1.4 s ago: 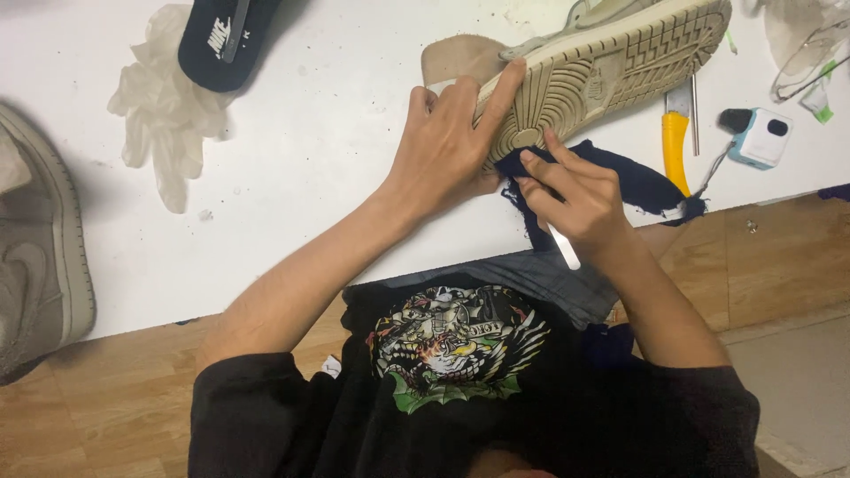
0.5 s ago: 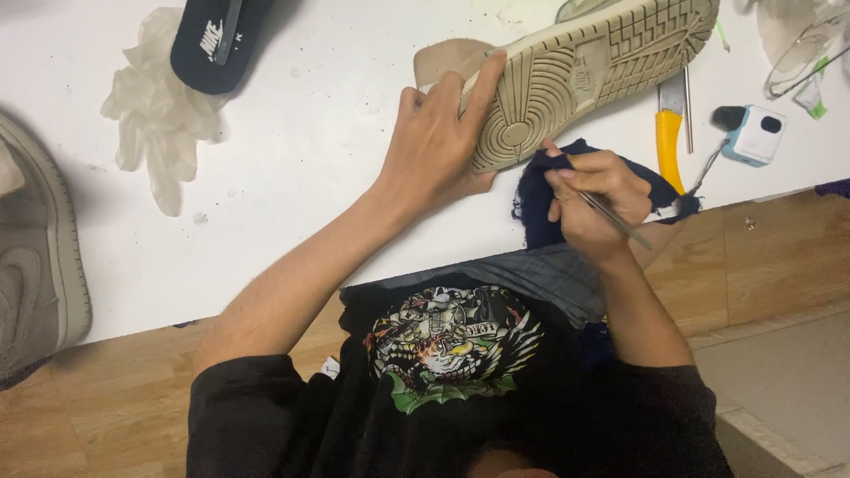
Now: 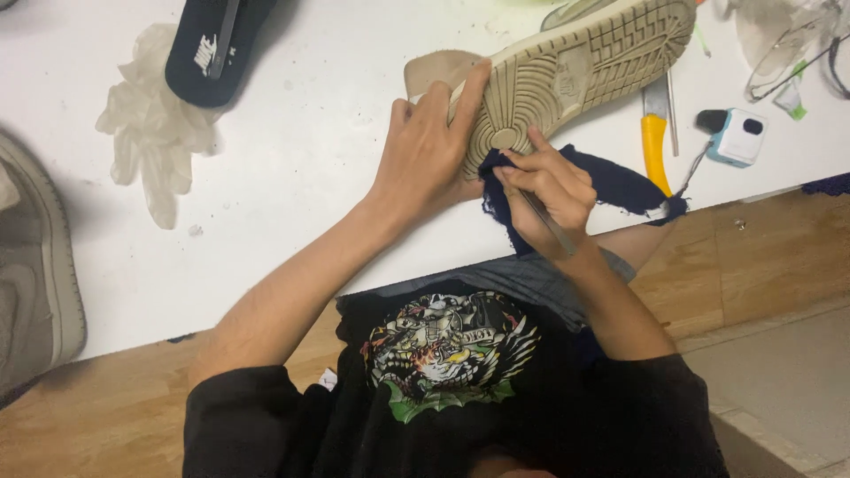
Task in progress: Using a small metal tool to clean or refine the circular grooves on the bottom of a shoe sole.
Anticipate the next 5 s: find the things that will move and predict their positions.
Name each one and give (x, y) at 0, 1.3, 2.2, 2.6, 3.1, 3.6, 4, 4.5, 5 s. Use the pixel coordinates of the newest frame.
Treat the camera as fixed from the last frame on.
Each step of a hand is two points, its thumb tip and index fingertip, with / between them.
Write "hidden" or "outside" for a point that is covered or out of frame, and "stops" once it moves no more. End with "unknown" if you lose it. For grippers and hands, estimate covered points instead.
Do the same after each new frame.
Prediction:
beige sneaker: (574, 80) (570, 75) (572, 75) (568, 71) (568, 75) (568, 72) (558, 48) (560, 67) (565, 72)
dark navy cloth: (584, 175) (603, 193) (584, 196) (645, 205) (662, 215) (615, 183) (585, 176) (591, 193) (612, 168)
metal tweezers: (539, 212) (581, 206) (660, 195) (706, 193) (704, 197) (702, 201) (646, 178) (673, 146) (726, 79)
left hand: (487, 166)/(481, 66) (484, 177)/(477, 63) (482, 177)/(487, 51) (485, 179)/(476, 58) (484, 171)/(474, 60) (482, 174)/(474, 58) (481, 170)/(454, 41) (481, 175)/(464, 51) (480, 180)/(468, 54)
right hand: (496, 167)/(507, 179) (532, 163)/(543, 180) (591, 172)/(603, 176) (694, 195)/(691, 194) (694, 218)/(709, 184) (648, 154)/(664, 169) (589, 144)/(602, 146) (622, 128)/(603, 165) (659, 84)/(637, 109)

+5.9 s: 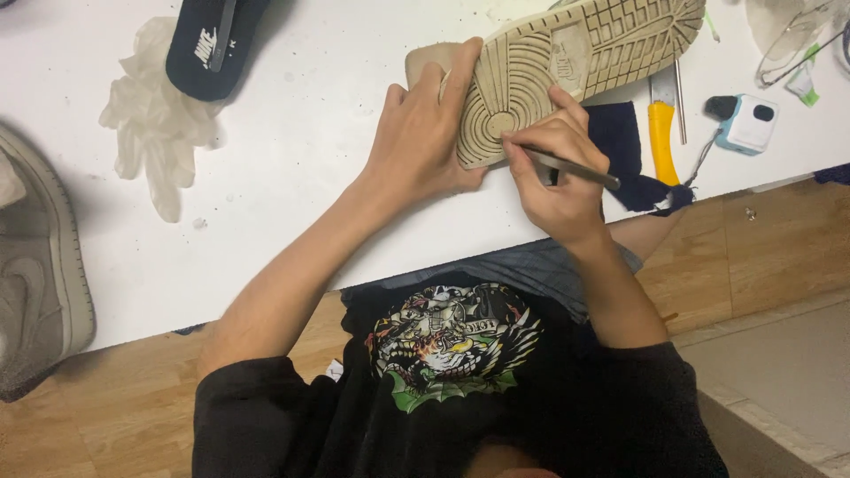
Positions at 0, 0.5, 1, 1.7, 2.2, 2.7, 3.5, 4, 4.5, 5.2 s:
metal tweezers: (564, 165) (596, 147) (586, 125) (558, 82) (537, 51) (673, 33) (648, 196) (676, 233) (664, 236) (672, 238)
left hand: (487, 164)/(473, 42) (486, 162)/(474, 38) (483, 172)/(475, 42) (481, 171)/(472, 53) (482, 172)/(477, 49) (483, 169)/(475, 49) (497, 144)/(477, 53) (515, 404)/(538, 364) (482, 396)/(496, 393) (475, 336)/(451, 347)
right hand: (503, 139)/(509, 139) (532, 130)/(539, 129) (533, 118)/(533, 121) (527, 90)/(499, 113) (506, 95)/(506, 83) (579, 39)/(603, 33) (596, 190)/(596, 185) (629, 219)/(628, 212) (617, 224)/(617, 215) (625, 222)/(627, 216)

